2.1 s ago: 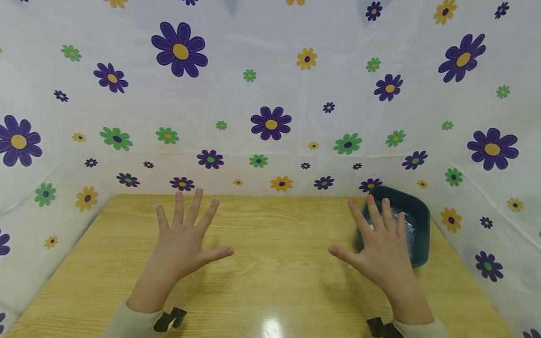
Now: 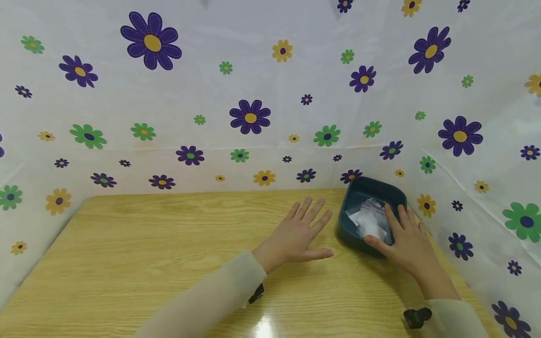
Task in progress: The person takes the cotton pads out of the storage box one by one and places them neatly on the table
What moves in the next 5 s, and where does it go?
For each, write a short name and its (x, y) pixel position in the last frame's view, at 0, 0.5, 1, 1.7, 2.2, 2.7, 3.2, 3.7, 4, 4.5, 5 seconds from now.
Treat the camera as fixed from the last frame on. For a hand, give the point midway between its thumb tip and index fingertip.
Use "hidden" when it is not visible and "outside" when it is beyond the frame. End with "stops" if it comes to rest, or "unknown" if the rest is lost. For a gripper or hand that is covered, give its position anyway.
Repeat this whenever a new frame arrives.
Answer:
dark teal storage box: (372, 214) (372, 214) (375, 214) (372, 217) (371, 219) (360, 219) (348, 219) (334, 217) (325, 217) (311, 217) (301, 216)
cotton pad in clear zip bag: (370, 220) (370, 220) (373, 222) (371, 225) (371, 227) (361, 227) (351, 226) (338, 225) (329, 225) (316, 225) (306, 225)
left hand: (319, 227) (335, 227) (341, 220) (345, 216) unknown
right hand: (362, 217) (364, 219) (368, 218) (364, 223) (363, 223) (353, 224) (342, 223) (330, 222) (322, 222) (309, 221) (300, 221)

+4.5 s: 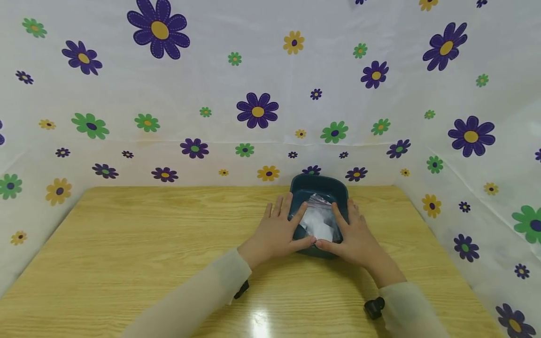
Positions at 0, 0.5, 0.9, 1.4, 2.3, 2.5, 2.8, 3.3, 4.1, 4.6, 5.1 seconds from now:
dark teal storage box: (319, 215) (308, 214) (301, 214) (292, 214) (275, 214) (269, 214) (265, 213) (258, 214) (248, 215) stops
cotton pad in clear zip bag: (321, 223) (312, 223) (305, 222) (296, 223) (280, 223) (275, 222) (270, 222) (264, 222) (255, 223) (252, 227) (252, 227)
right hand: (314, 219) (305, 218) (298, 217) (290, 218) (271, 216) (266, 216) (262, 216) (257, 215) (251, 208) (256, 187) (246, 196)

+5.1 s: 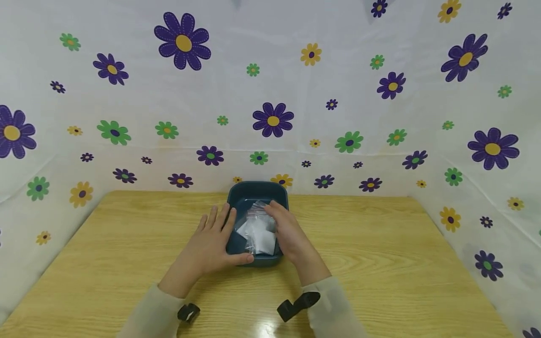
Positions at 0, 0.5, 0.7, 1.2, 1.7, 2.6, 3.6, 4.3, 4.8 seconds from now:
cotton pad in clear zip bag: (264, 234) (257, 234) (252, 236) (246, 237) (247, 237) (244, 234) (245, 235) (259, 229) (272, 223)
right hand: (259, 203) (249, 207) (250, 206) (248, 207) (244, 208) (238, 223) (242, 229) (255, 213) (270, 207)

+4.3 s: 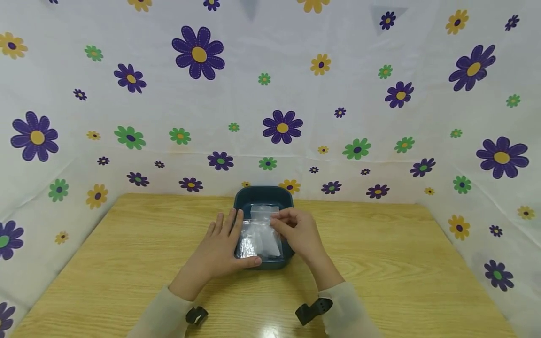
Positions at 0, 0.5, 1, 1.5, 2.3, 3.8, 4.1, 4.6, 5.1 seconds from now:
cotton pad in clear zip bag: (267, 233) (281, 227) (299, 216) (315, 227) (318, 225) (310, 235) stops
right hand: (264, 217) (278, 211) (297, 205) (309, 207) (313, 208) (306, 218) (306, 219) stops

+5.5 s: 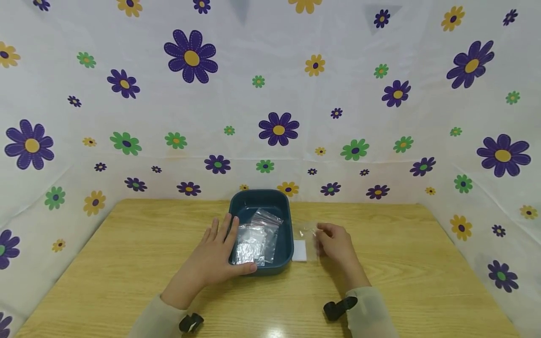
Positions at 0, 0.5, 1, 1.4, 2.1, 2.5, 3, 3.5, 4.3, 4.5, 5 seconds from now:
right hand: (306, 224) (310, 223) (306, 215) (300, 210) (288, 212) (283, 214) (272, 208) (261, 211) (255, 214) stops

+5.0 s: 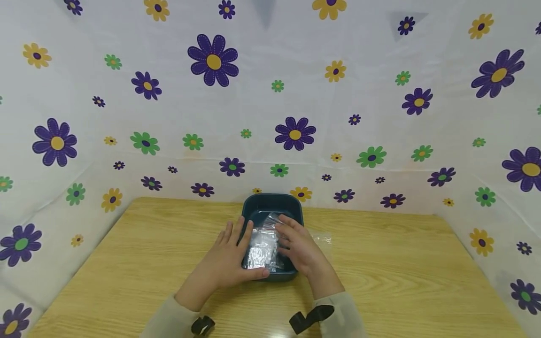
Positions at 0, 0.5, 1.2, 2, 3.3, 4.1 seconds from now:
cotton pad in clear zip bag: (262, 250) (261, 250) (260, 247) (260, 240) (286, 232) (302, 228)
right hand: (267, 217) (263, 220) (256, 229) (257, 226) (284, 217) (301, 215)

